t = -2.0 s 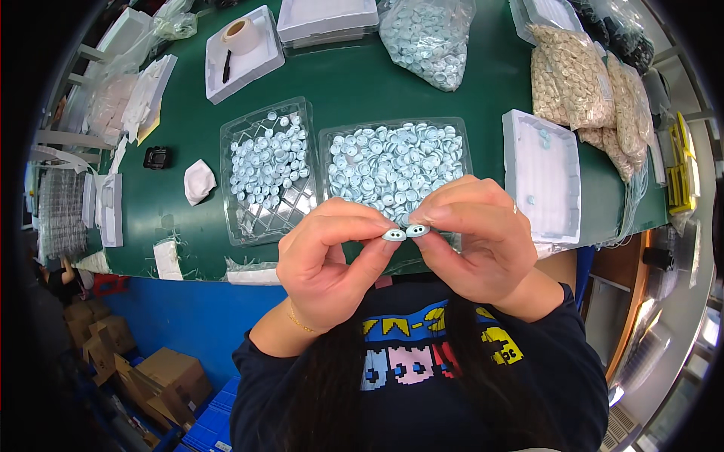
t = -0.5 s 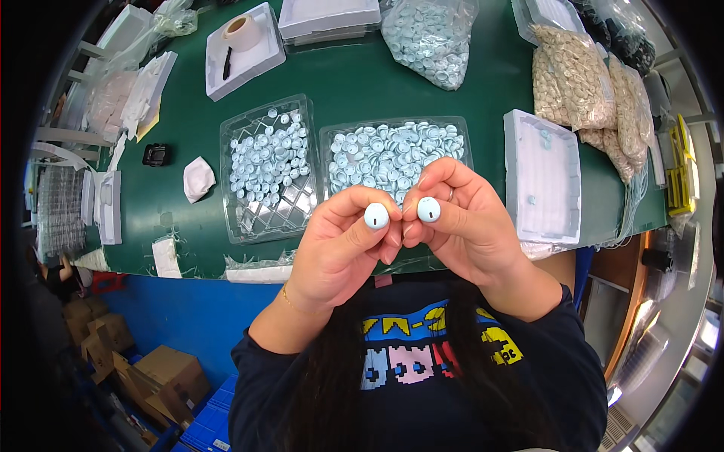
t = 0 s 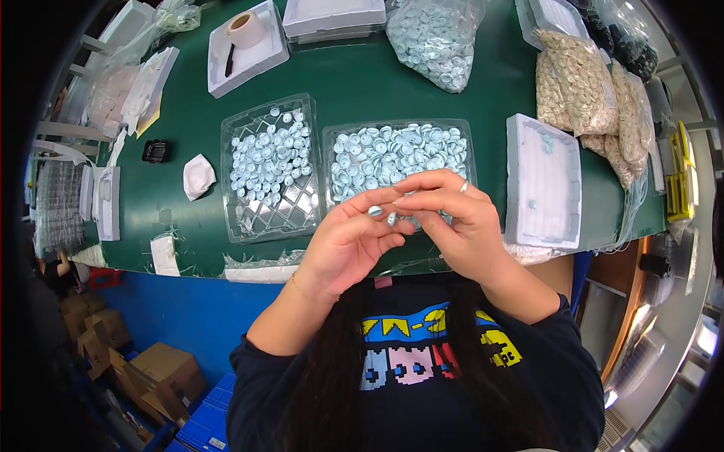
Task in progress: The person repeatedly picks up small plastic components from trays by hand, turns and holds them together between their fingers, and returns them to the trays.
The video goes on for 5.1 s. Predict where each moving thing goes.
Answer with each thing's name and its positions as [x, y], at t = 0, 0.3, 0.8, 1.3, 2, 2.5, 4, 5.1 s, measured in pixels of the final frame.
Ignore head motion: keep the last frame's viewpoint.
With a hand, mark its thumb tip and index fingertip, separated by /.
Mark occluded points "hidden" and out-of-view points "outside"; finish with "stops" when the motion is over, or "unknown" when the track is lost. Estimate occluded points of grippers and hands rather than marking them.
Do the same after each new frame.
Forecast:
light blue plastic cap: hidden hidden [374, 157] [383, 165] [399, 220] [398, 224] [393, 217] hidden
light blue plastic cap: hidden hidden [431, 163] [426, 174] [424, 221] [421, 224] [444, 211] hidden
left hand: [380, 217]/[396, 193] [289, 153]/[295, 137] [372, 163]/[371, 160] [378, 170]/[386, 163] [397, 230]/[389, 211] [397, 234]/[384, 220] [390, 214]/[406, 215] [327, 152]/[329, 139]
right hand: [420, 207]/[410, 199] [461, 159]/[453, 152] [437, 168]/[437, 159] [428, 178]/[422, 167] [430, 228]/[434, 201] [424, 229]/[431, 210] [446, 207]/[433, 181] [463, 152]/[454, 144]

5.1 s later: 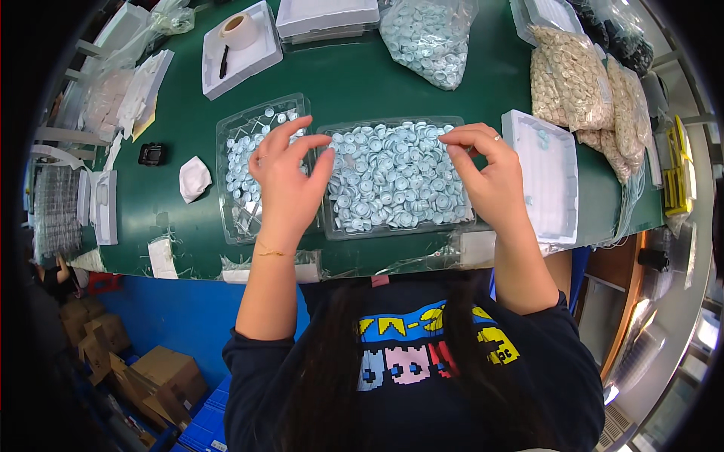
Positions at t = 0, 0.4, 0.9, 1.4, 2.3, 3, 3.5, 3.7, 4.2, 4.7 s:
light blue plastic cap: hidden hidden [384, 182] [398, 221] [400, 224] [399, 230] [388, 220] [387, 220] [362, 202] hidden
light blue plastic cap: hidden hidden [417, 177] [419, 225] [423, 221] [425, 227] [439, 212] [440, 211] hidden hidden
left hand: [320, 153]/[321, 140] [358, 160]/[358, 158] [372, 185]/[380, 171] [397, 233]/[394, 209] [399, 236]/[385, 220] [394, 236]/[383, 222] [384, 216]/[402, 219] [386, 218]/[401, 217] [367, 214]/[383, 184] [352, 167]/[346, 165]
right hand: [456, 150]/[447, 142] [430, 168]/[430, 160] [428, 180]/[420, 169] [422, 225]/[424, 208] [423, 222]/[431, 202] [425, 231]/[436, 204] [443, 207]/[431, 192] [443, 206]/[431, 190] [424, 194]/[415, 186] [455, 160]/[450, 151]

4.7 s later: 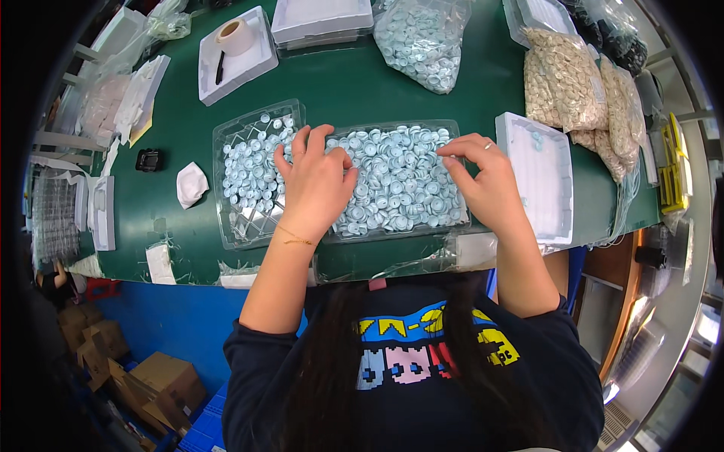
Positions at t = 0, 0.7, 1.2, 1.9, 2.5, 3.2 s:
light blue plastic cap: hidden [383, 190] [393, 228] [399, 236] [384, 229] [392, 236]
light blue plastic cap: hidden [424, 171] [419, 225] [420, 233] [432, 225] [433, 228]
left hand: [349, 170]/[343, 169] [381, 197]/[385, 182] [389, 234]/[389, 215] [395, 241]/[384, 234] [382, 226]/[399, 226] [392, 232]/[403, 229]
right hand: [451, 163]/[446, 154] [430, 173]/[418, 163] [424, 223]/[417, 203] [422, 234]/[428, 212] [439, 220]/[422, 204] [436, 221]/[428, 203]

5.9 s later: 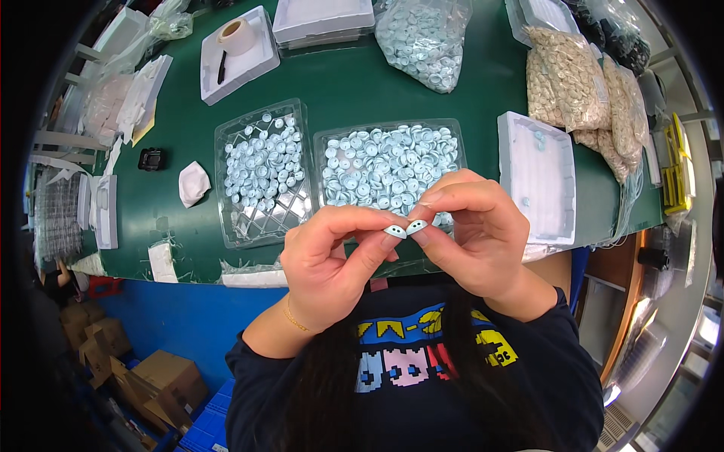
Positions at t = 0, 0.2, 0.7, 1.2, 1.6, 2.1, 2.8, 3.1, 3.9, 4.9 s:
light blue plastic cap: [395, 232] [394, 236] [391, 238] [390, 238] [381, 230] [372, 220] [372, 213] [370, 205] hidden hidden
light blue plastic cap: [416, 227] [416, 230] [413, 237] [412, 235] [414, 230] [417, 223] [422, 214] [371, 214] hidden hidden
left hand: [390, 237]/[383, 217] [391, 236]/[380, 223] [388, 237]/[375, 225] [389, 239]/[372, 228] [382, 233]/[380, 221] [370, 216]/[384, 216] [371, 210]/[385, 212] [357, 209]/[372, 179] [352, 159]/[346, 156] [380, 235]/[375, 219]
right hand: [414, 229]/[424, 200] [413, 231]/[429, 203] [409, 235]/[430, 221] [408, 234]/[431, 216] [416, 232]/[426, 197] unknown

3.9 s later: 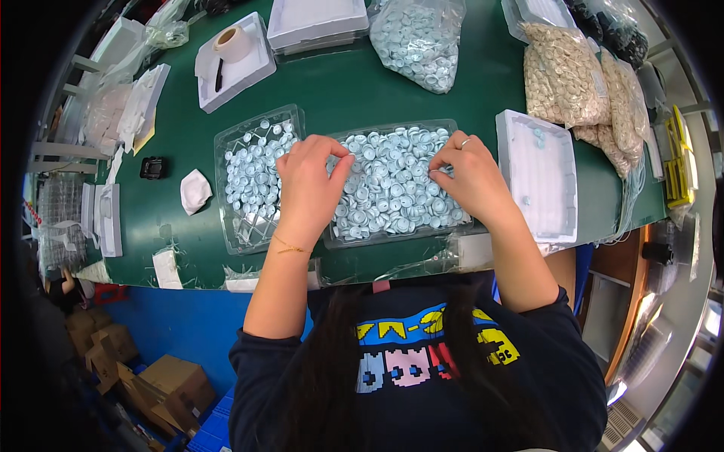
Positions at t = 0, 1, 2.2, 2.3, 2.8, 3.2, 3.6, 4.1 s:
light blue plastic cap: hidden [379, 232] [368, 235] [368, 231] [369, 231] [336, 198] hidden hidden
light blue plastic cap: hidden [404, 229] [420, 233] [420, 228] [420, 225] [344, 203] hidden hidden
left hand: [349, 164]/[343, 161] [376, 241]/[371, 225] [367, 238]/[387, 234] [364, 233]/[385, 231] [368, 231]/[386, 232] [334, 202]/[349, 173] [332, 167]/[328, 164] [347, 172]/[349, 163]
right hand: [440, 173]/[439, 167] [409, 234]/[396, 211] [424, 226]/[411, 210] [422, 221]/[410, 208] [424, 216]/[410, 202] [427, 183]/[412, 175] [455, 159]/[450, 155] [438, 175]/[435, 167]

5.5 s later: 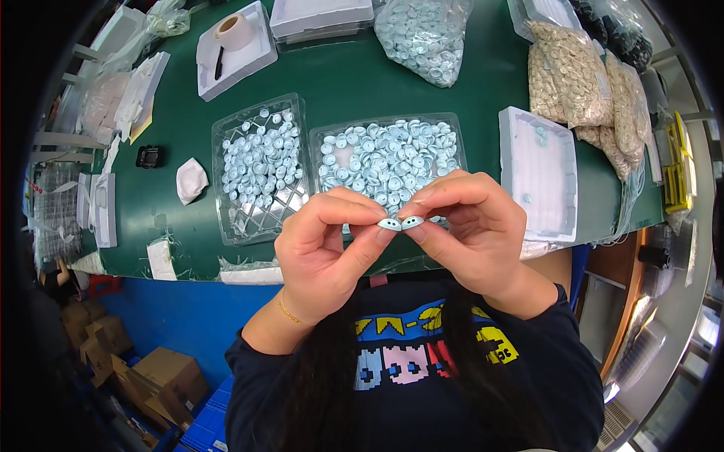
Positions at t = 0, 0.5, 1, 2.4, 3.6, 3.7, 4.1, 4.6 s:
light blue plastic cap: [389, 225] [385, 229] [375, 222] [384, 226] [378, 227] [378, 228] [380, 229] hidden
light blue plastic cap: [412, 223] [415, 224] [424, 219] [424, 211] [417, 229] [419, 229] [420, 228] [403, 212]
left hand: [388, 231]/[374, 216] [384, 232]/[381, 219] [374, 220]/[391, 216] [381, 222]/[394, 217] [409, 242]/[401, 207] [409, 244]/[401, 207] [411, 243]/[403, 208] [387, 211]/[392, 209]
right hand: [412, 227]/[416, 200] [418, 228]/[417, 207] [422, 215]/[405, 216] [420, 208]/[408, 211] [407, 229]/[400, 227] [408, 230]/[401, 228] [411, 230]/[404, 226] [411, 218]/[394, 200]

